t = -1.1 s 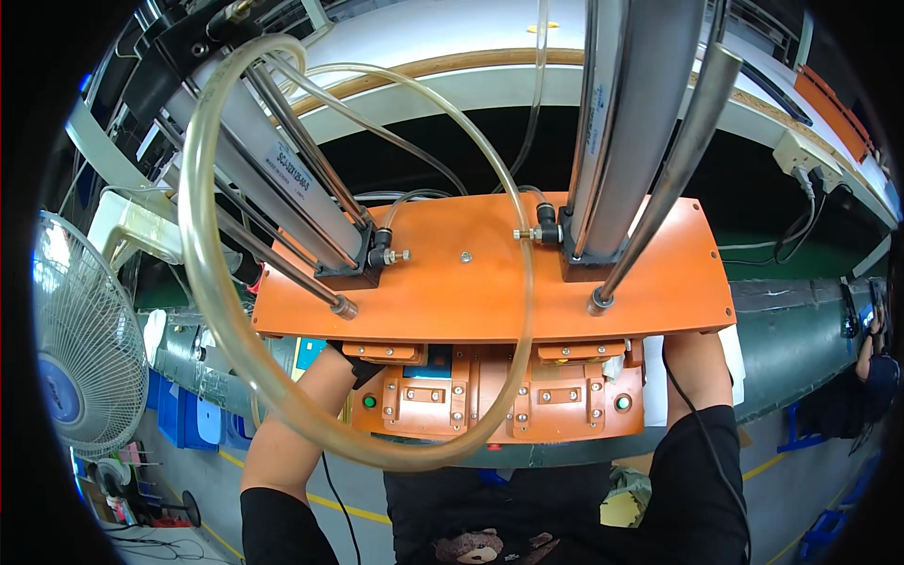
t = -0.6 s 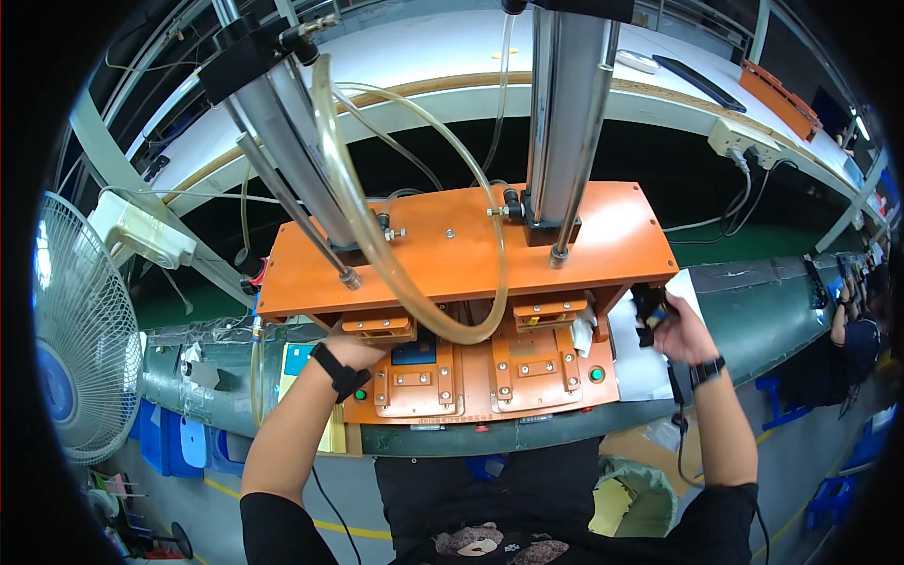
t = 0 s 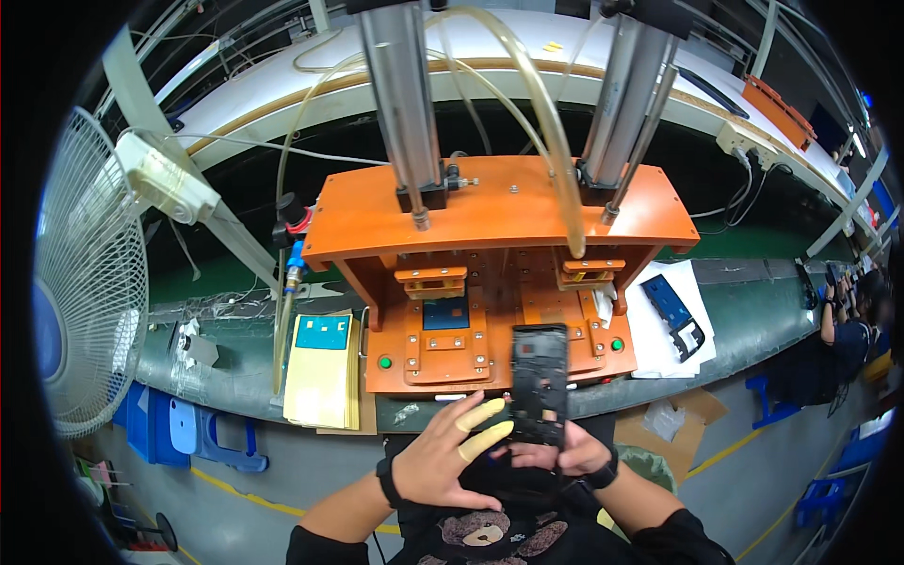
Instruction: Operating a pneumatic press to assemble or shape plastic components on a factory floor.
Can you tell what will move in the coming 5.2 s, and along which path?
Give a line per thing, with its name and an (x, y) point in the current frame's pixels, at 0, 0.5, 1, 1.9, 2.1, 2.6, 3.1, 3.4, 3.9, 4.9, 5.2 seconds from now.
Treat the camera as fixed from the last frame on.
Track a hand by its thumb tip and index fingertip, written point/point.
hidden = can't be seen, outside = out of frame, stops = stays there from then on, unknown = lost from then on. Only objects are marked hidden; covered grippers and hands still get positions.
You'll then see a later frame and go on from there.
black plastic phone frame: (540, 384) (452, 346) (445, 339) stops
yellow backing paper strip: (319, 373) (319, 373) (319, 373) (319, 373) (319, 373) (313, 373) (289, 376) (315, 415) (361, 464) (639, 504) hidden
blue adhesive film piece: (322, 332) (322, 332) (322, 332) (322, 332) (322, 332) (320, 334) (301, 333) (306, 376) (338, 417) (491, 453) (488, 442)
left hand: (498, 500)/(506, 424) (437, 392)/(449, 334) (434, 385)/(445, 325) (361, 412)/(336, 387) (352, 421)/(333, 400) (349, 430)/(343, 418) (308, 427)/(304, 420) (371, 471)/(362, 464) (378, 449)/(362, 430) (447, 447)/(452, 432) (450, 447)/(456, 428)
right hand: (565, 458)/(516, 413) (523, 407)/(487, 387) (558, 450)/(547, 425) (588, 422)/(583, 417) (556, 429)/(552, 423) (460, 460)/(449, 452) (404, 463)/(394, 455) (370, 436)/(359, 423) (396, 455)/(378, 435) (642, 516)/(636, 518) (639, 441)/(642, 434)

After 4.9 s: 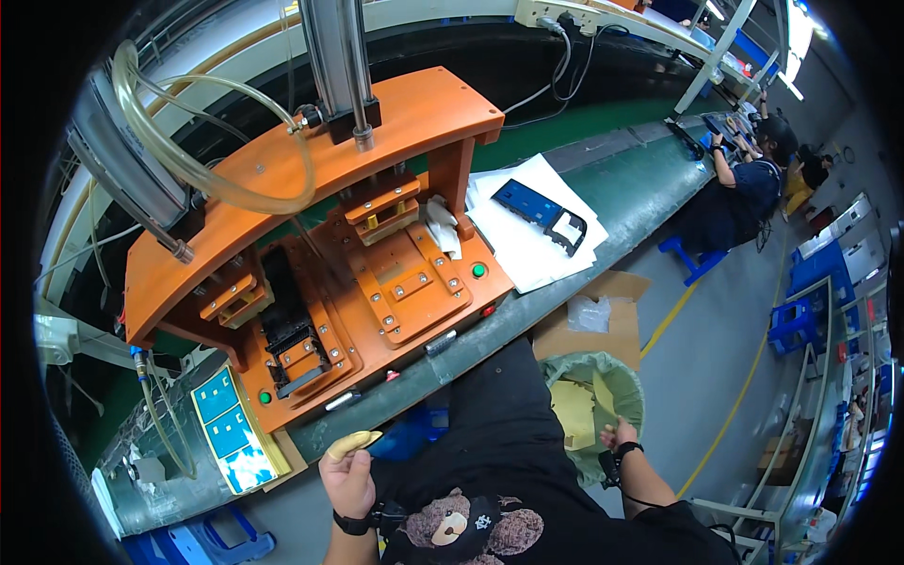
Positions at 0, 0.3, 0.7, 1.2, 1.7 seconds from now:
black plastic phone frame: (294, 346) (294, 346) (291, 345) (427, 346) (625, 208)
blue adhesive film piece: (397, 442) (385, 435) (338, 458) (277, 397) (294, 333)
left hand: (362, 453)/(359, 435) (364, 451)/(359, 430) (334, 468)/(324, 447) (244, 385)/(239, 362) (258, 305)/(253, 284)
right hand: (616, 413)/(611, 417) (564, 351)/(564, 342) (334, 388)/(312, 361) (515, 300)/(496, 282) (658, 252)/(648, 245)

